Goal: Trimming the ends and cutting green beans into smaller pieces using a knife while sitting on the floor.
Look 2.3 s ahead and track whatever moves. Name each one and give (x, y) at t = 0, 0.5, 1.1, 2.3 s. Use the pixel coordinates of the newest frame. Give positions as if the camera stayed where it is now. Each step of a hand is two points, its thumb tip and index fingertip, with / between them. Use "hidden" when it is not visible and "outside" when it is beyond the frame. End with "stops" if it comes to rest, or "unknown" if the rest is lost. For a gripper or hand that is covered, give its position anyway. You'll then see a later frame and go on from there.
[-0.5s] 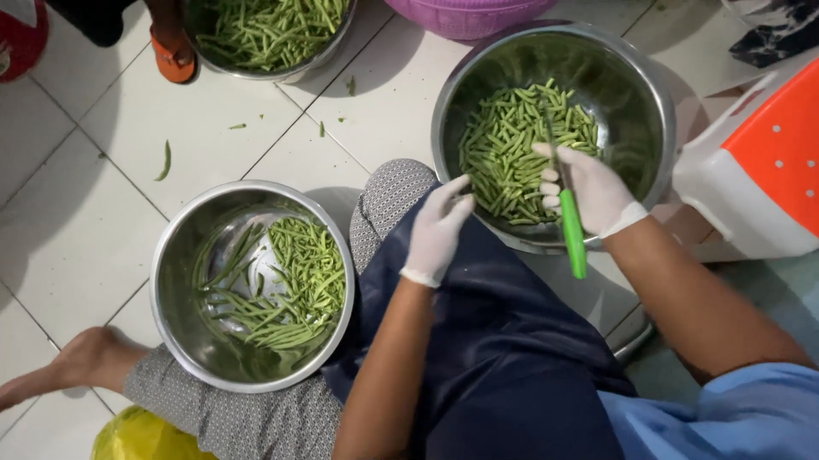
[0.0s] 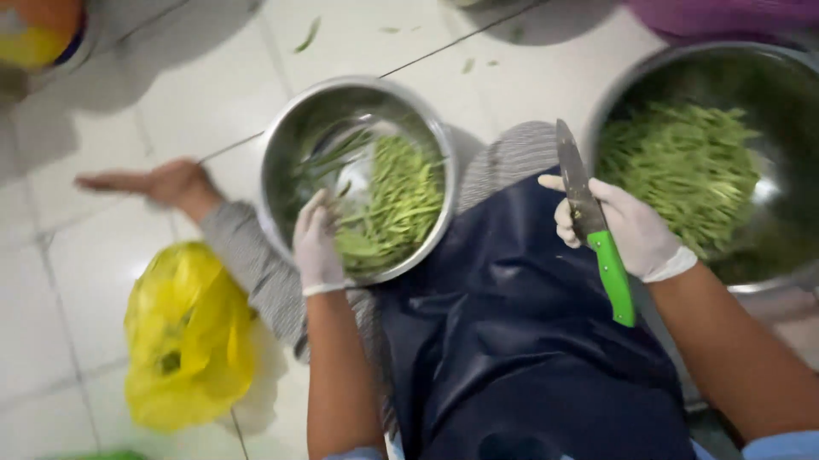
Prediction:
green-handled knife: (594, 226) (439, 226) (400, 229) (391, 244)
left hand: (326, 211)/(327, 194) (394, 213)/(391, 211) (380, 230)/(378, 227) (366, 230)/(361, 225)
right hand: (594, 183)/(547, 181) (430, 193)/(402, 213) (377, 223)/(371, 189) (366, 238)/(354, 210)

